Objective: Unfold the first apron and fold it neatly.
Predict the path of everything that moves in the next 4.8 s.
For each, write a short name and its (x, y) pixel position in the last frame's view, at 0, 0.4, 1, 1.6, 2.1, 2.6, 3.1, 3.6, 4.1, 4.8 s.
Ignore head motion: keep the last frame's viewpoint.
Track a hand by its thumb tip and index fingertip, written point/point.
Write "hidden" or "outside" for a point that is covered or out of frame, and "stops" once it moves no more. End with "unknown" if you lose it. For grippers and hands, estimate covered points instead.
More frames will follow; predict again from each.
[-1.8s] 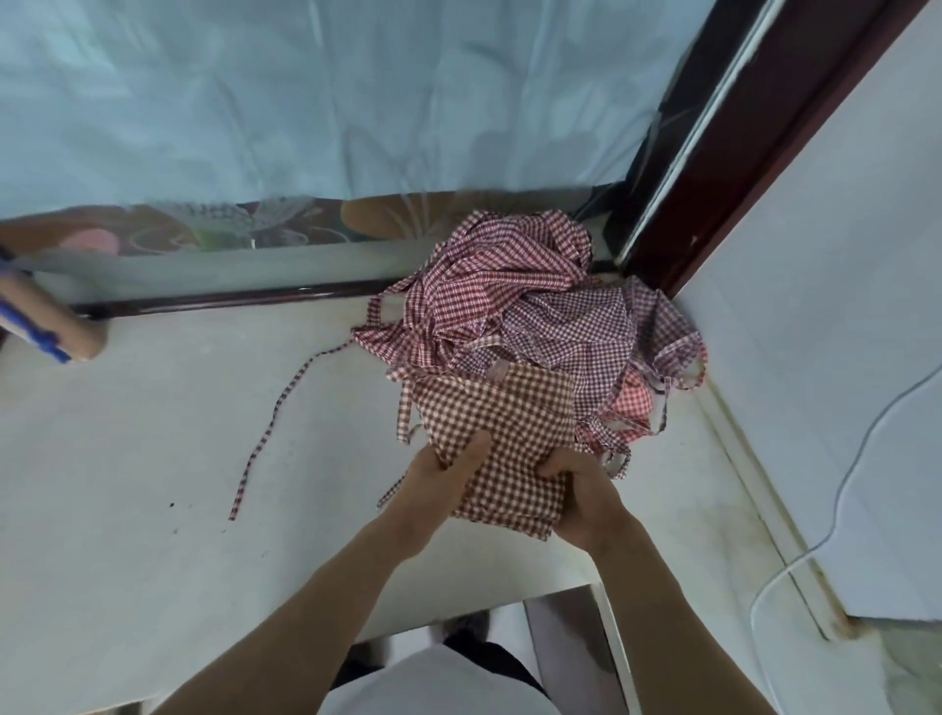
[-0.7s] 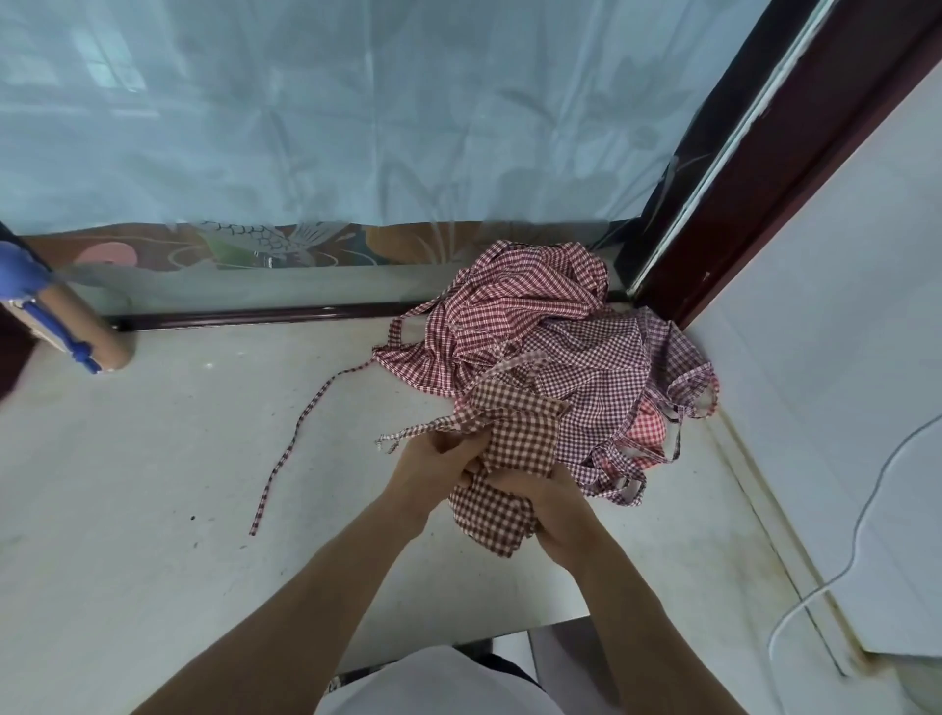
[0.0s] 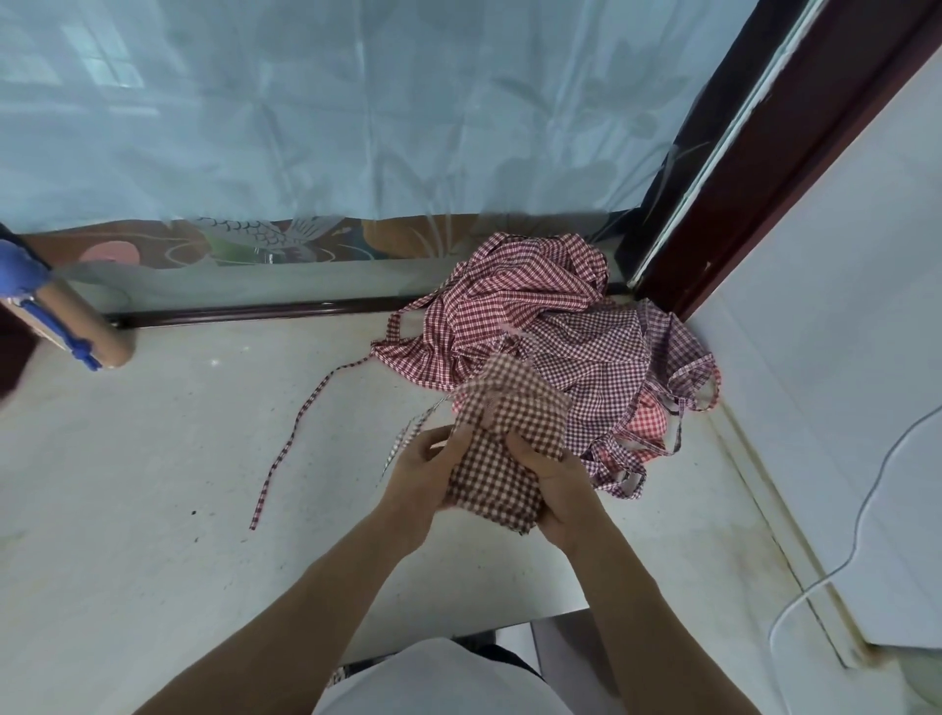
brown and white checked apron: (505, 442) (504, 400) (494, 428) (483, 450) (488, 438) (492, 444) (497, 436) (485, 432) (458, 471) (445, 441)
left hand: (471, 423)/(461, 433) (456, 426)/(453, 413) (461, 370)/(458, 362) (460, 403)/(474, 366) (447, 407)/(450, 409) (429, 384)/(411, 427) (473, 397)/(478, 451) (487, 425)/(469, 442) (461, 436)/(442, 464) (430, 404)/(429, 447)
right hand: (501, 439)/(515, 431) (495, 413)/(509, 401) (492, 442)/(515, 422) (482, 467)/(497, 442) (490, 449)/(502, 430) (509, 457)/(498, 434) (516, 453)/(495, 424) (501, 434)/(482, 419) (437, 403)/(441, 376) (487, 407)/(489, 372)

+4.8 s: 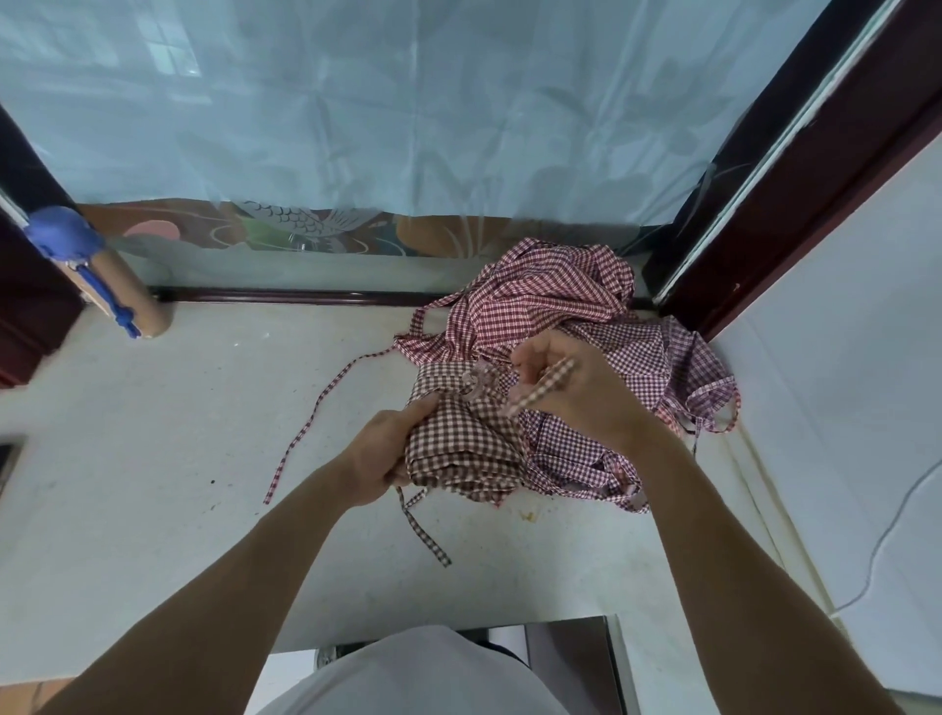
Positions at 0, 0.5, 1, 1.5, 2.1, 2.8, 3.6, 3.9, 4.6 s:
brown and white checked apron: (464, 431) (473, 395) (514, 374) (511, 381) (499, 420) (428, 522) (450, 518) stops
left hand: (452, 393)/(447, 437) (460, 357)/(433, 410) (464, 349)/(466, 401) (492, 404)/(490, 361) (507, 465)/(475, 360) (452, 481)/(431, 478) (444, 511)/(438, 514) (464, 507)/(472, 517) (469, 493)/(477, 514)
right hand: (508, 401)/(512, 368) (468, 441)/(494, 371) (520, 357)/(548, 355) (491, 382)/(516, 375) (509, 376)/(496, 383) (441, 464)/(435, 457) (460, 513)/(471, 475) (456, 518)/(476, 487) (526, 527)/(519, 531)

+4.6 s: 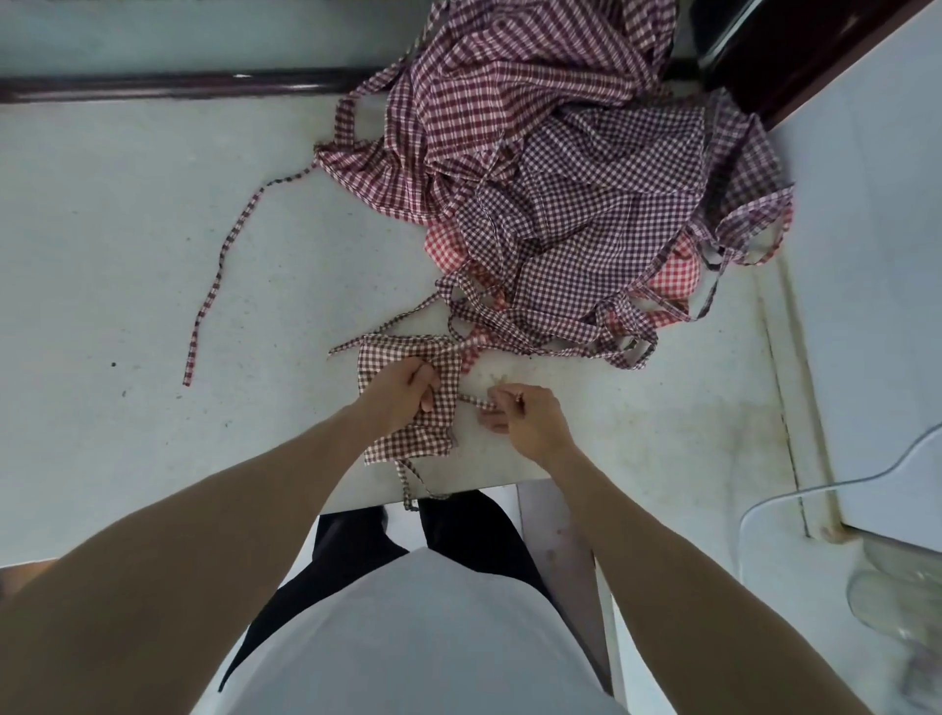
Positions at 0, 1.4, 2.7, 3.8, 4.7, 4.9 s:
left hand: (427, 365)/(436, 389) (421, 388)/(426, 387) (427, 391)/(415, 389) (414, 375)/(405, 373) (413, 368)/(400, 370) (411, 369)/(397, 371)
right hand: (497, 397)/(490, 399) (431, 374)/(432, 392) (431, 376)/(430, 387) (403, 422)/(430, 400) (403, 397)/(425, 412) (423, 400)/(429, 386)

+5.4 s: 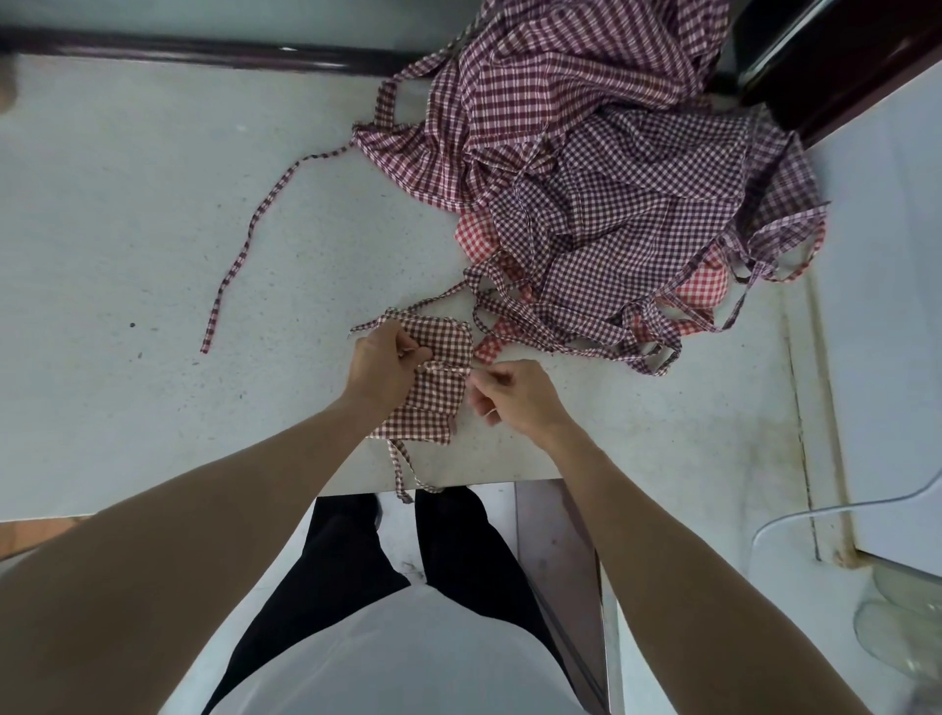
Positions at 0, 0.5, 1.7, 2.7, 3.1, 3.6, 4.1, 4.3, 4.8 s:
brown and white checked apron: (425, 383) (428, 368) (432, 371) (454, 391) (456, 398) stops
left hand: (425, 351)/(412, 351) (400, 361)/(390, 363) (408, 337)/(414, 352) (467, 333)/(447, 337) (473, 349)/(453, 358) (447, 374)/(447, 393) (481, 394)/(461, 385) (477, 394)/(464, 394) (474, 392)/(464, 392)
right hand: (476, 373)/(471, 392) (492, 362)/(482, 369) (487, 355)/(482, 355) (462, 375)/(455, 371) (457, 369)/(455, 371) (466, 368)/(464, 369) (472, 377)/(477, 385) (468, 376)/(480, 383) (476, 375)/(476, 371)

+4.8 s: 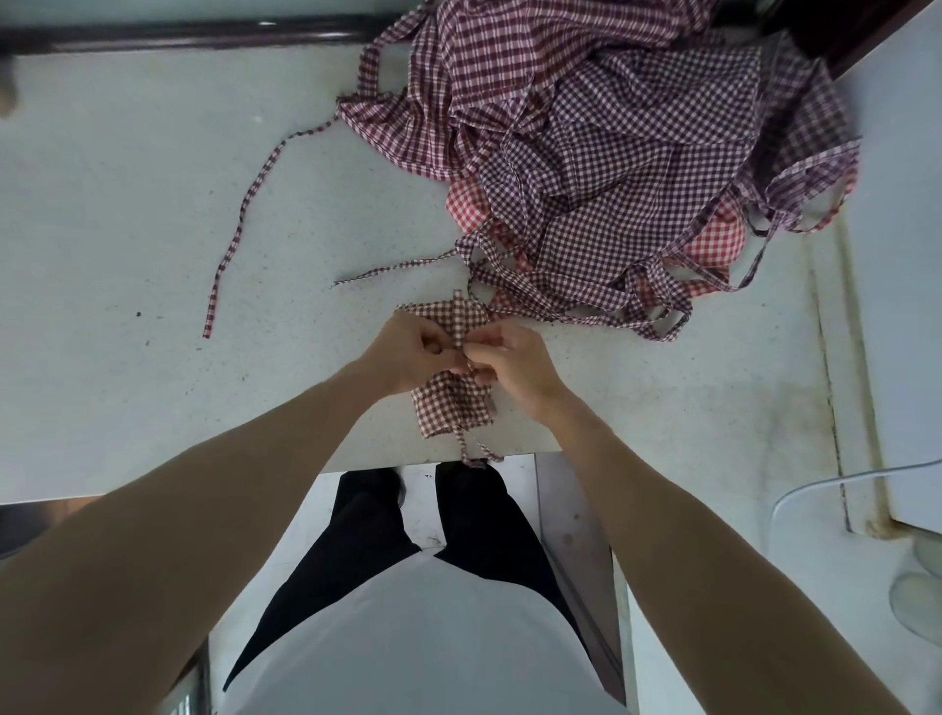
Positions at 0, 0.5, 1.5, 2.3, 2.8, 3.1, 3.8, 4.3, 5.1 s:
left hand: (466, 365)/(456, 365) (453, 361)/(446, 364) (463, 356)/(453, 363) (458, 343)/(464, 337) (466, 351)/(466, 348) (463, 347)/(467, 347) (469, 343)/(465, 356) (472, 347)/(475, 354) (471, 350)/(476, 357)
right hand: (466, 348)/(468, 344) (457, 369)/(463, 347) (473, 363)/(471, 360) (471, 358)/(478, 350) (476, 353)/(480, 349) (472, 352)/(480, 345) (469, 351)/(483, 363) (476, 360)/(470, 369) (471, 355)/(469, 365)

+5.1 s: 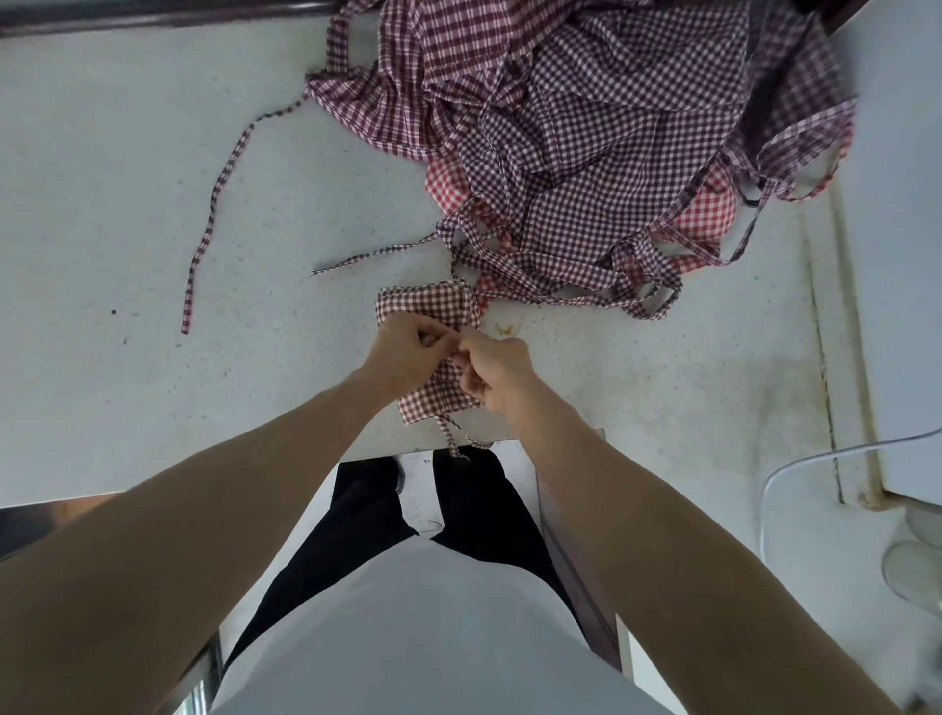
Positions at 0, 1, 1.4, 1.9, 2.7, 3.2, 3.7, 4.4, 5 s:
brown and white checked apron: (433, 355) (434, 353) (435, 352) (435, 353) (434, 355) (431, 354) (432, 318) (431, 218) (439, 242)
left hand: (455, 337)/(460, 343) (459, 337)/(457, 347) (456, 335)/(454, 347) (446, 337)/(445, 342) (416, 331)/(427, 336) (407, 314)/(380, 315) (395, 254)/(426, 254) (349, 145)/(376, 132) (447, 245)/(408, 134)
right hand: (455, 342)/(454, 351) (459, 360)/(454, 369) (455, 360)/(450, 369) (459, 359)/(469, 383) (451, 381)/(472, 394) (434, 362)/(469, 325) (447, 300)/(452, 231) (584, 236)/(622, 282) (468, 178)/(464, 188)

